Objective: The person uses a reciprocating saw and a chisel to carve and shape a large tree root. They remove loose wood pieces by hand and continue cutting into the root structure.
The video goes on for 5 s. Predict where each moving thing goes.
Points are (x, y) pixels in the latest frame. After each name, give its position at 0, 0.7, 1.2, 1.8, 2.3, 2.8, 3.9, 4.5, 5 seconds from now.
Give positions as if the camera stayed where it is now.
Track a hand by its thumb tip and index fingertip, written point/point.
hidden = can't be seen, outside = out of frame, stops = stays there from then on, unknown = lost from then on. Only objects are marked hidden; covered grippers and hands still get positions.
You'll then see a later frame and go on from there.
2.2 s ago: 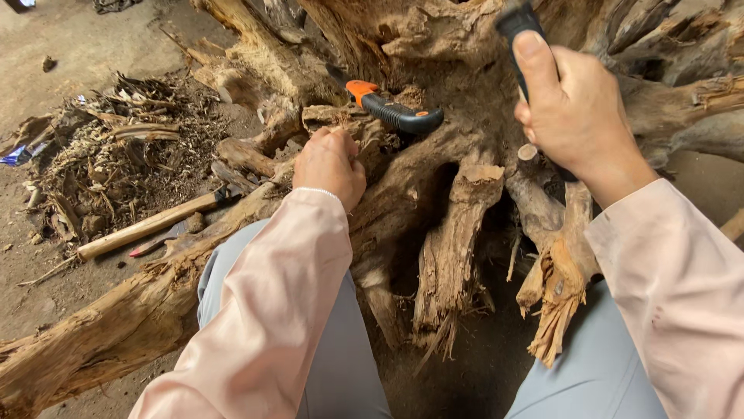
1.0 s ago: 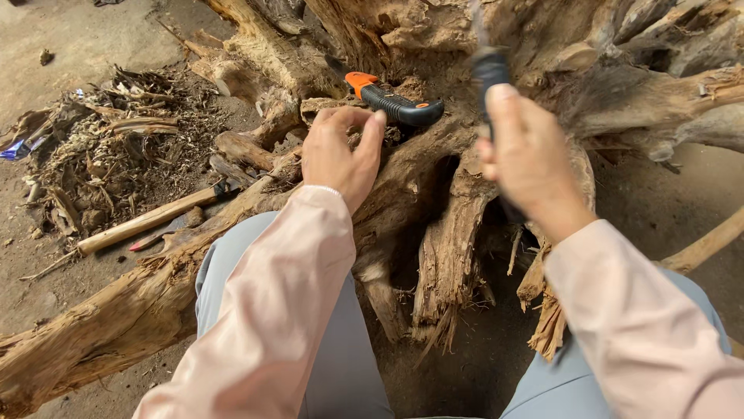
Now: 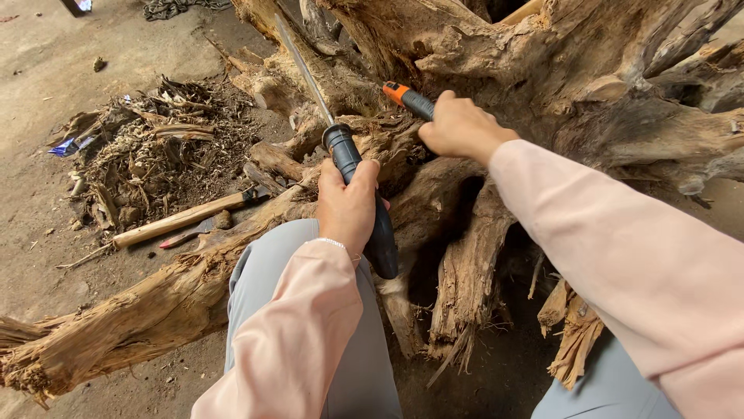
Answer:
black-handled machete: (342, 144) (381, 137) (399, 138) (402, 143) stops
orange and black hand saw: (401, 94) (591, 110) (562, 57) (548, 45) (551, 47) (552, 46) (553, 75) (578, 147) (576, 146)
left hand: (371, 162)/(358, 172) (397, 157)/(375, 165) (417, 158)/(389, 162) (424, 168)/(392, 168) (424, 167)/(372, 140) (414, 123)/(358, 110) (386, 119)/(368, 117) (383, 124)/(366, 120) (382, 126)/(363, 119)
right hand: (412, 123)/(440, 106) (630, 196)/(610, 217) (584, 108)/(578, 149) (562, 98)/(568, 130) (567, 103)/(573, 137) (564, 95)/(570, 136) (568, 129)/(577, 160) (593, 205)/(606, 226) (591, 200)/(599, 220)

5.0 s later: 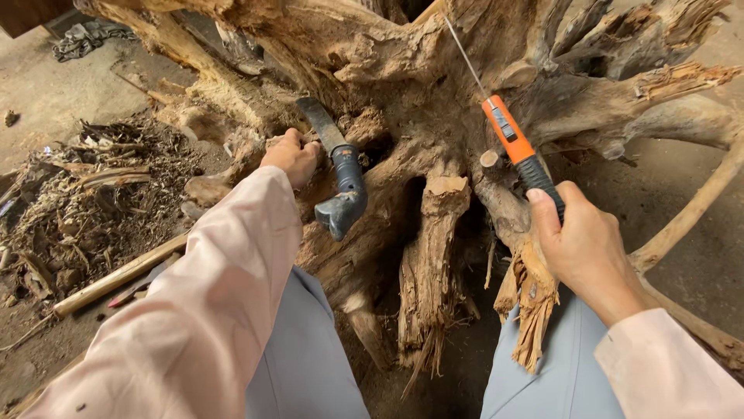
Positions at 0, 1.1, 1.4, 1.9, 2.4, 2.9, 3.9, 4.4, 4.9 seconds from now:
orange and black hand saw: (508, 129) (504, 108) (490, 80) (481, 73) (485, 79) (485, 77) (468, 53) stops
right hand: (530, 178)/(542, 195) (529, 159)/(544, 186) (518, 138)/(530, 172) (508, 135)/(524, 164) (511, 139)/(526, 165) (513, 143)/(528, 170) (495, 112)/(509, 135) (493, 121)/(506, 144) (495, 122)/(508, 144)

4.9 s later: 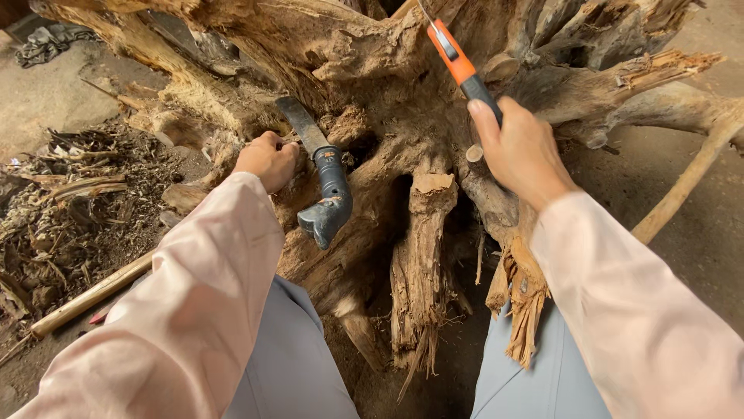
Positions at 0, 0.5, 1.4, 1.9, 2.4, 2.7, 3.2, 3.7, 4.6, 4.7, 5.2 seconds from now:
orange and black hand saw: (451, 52) (450, 46) (444, 34) (449, 39) (454, 41) (498, 103) (492, 101) (493, 103) (497, 103) (499, 107) (505, 113)
left hand: (299, 140)/(279, 137) (300, 139)/(279, 137) (305, 139)/(283, 133) (308, 139)/(288, 135) (312, 139)/(288, 129) (315, 138)/(292, 132) (313, 139)/(292, 131) (306, 140)/(286, 133) (316, 140)/(294, 137) stops
right hand: (480, 116)/(494, 138) (477, 104)/(494, 129) (468, 88)/(483, 121) (473, 89)/(495, 121) (477, 91)/(499, 120) (524, 153)/(544, 177) (518, 149)/(539, 171) (517, 149)/(536, 168) (520, 151)/(536, 168) (522, 153)/(537, 170) (527, 159)/(541, 171)

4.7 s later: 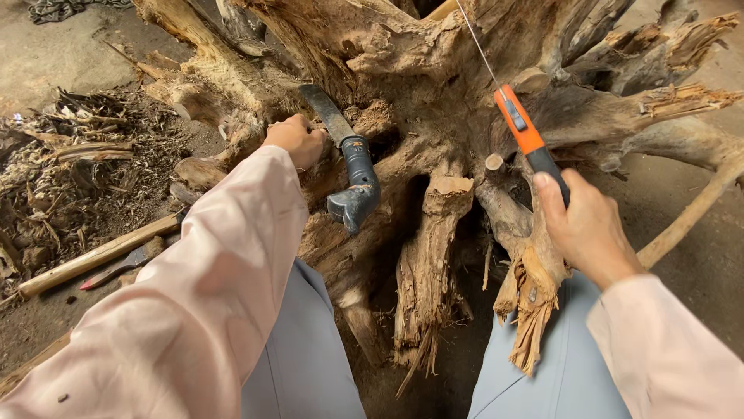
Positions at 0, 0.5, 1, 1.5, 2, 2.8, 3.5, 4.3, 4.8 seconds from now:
orange and black hand saw: (518, 120) (523, 127) (517, 107) (563, 227) (526, 127) (502, 86) (480, 34) (512, 99) (512, 98)
right hand: (536, 167)/(547, 187) (540, 174)/(551, 188) (533, 153)/(540, 173) (614, 299)/(607, 327) (559, 218)/(564, 235) (531, 134)/(527, 175) (510, 83)/(520, 128) (540, 148)/(547, 181) (539, 149)/(545, 186)

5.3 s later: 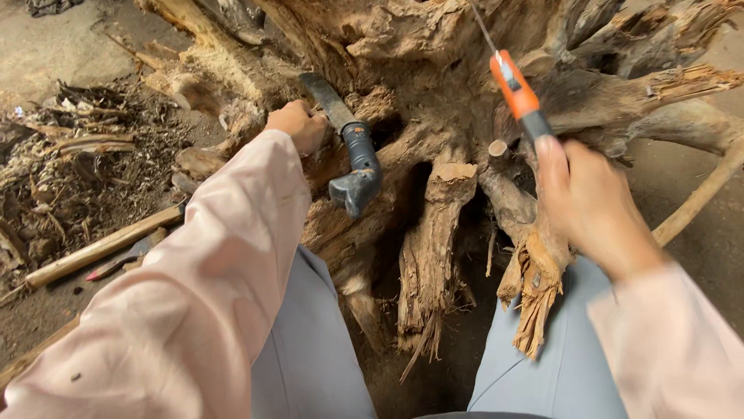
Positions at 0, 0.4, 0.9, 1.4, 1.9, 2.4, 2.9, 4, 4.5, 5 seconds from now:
orange and black hand saw: (514, 85) (525, 104) (524, 105) (518, 99) (516, 91) (507, 71) (504, 64) (522, 102) (508, 83) (490, 47)
right hand: (543, 135)/(549, 171) (555, 153)/(559, 192) (558, 160)/(562, 197) (548, 157)/(555, 190) (544, 155)/(547, 188) (534, 140)/(540, 174) (530, 126)/(541, 163) (554, 153)/(554, 193) (535, 138)/(540, 181) (516, 101)/(526, 143)

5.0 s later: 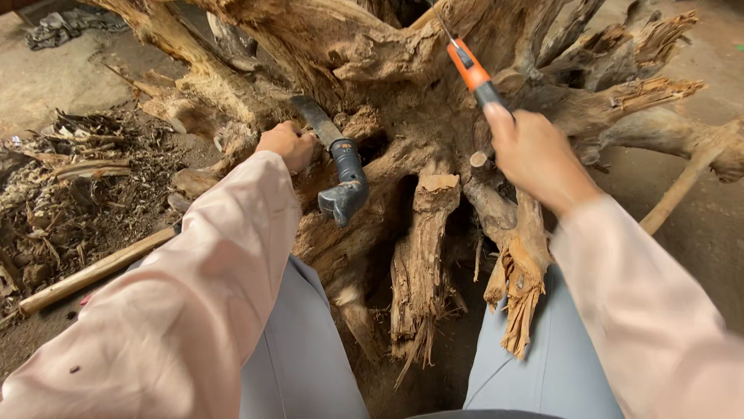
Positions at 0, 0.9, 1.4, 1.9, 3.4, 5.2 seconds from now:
orange and black hand saw: (468, 65) (478, 82) (493, 101) (497, 120) (480, 90) (494, 274)
right hand: (495, 114)/(508, 153) (500, 129)/(510, 164) (512, 141)/(525, 173) (525, 171)/(538, 190) (501, 136)/(513, 161) (538, 339)/(537, 371)

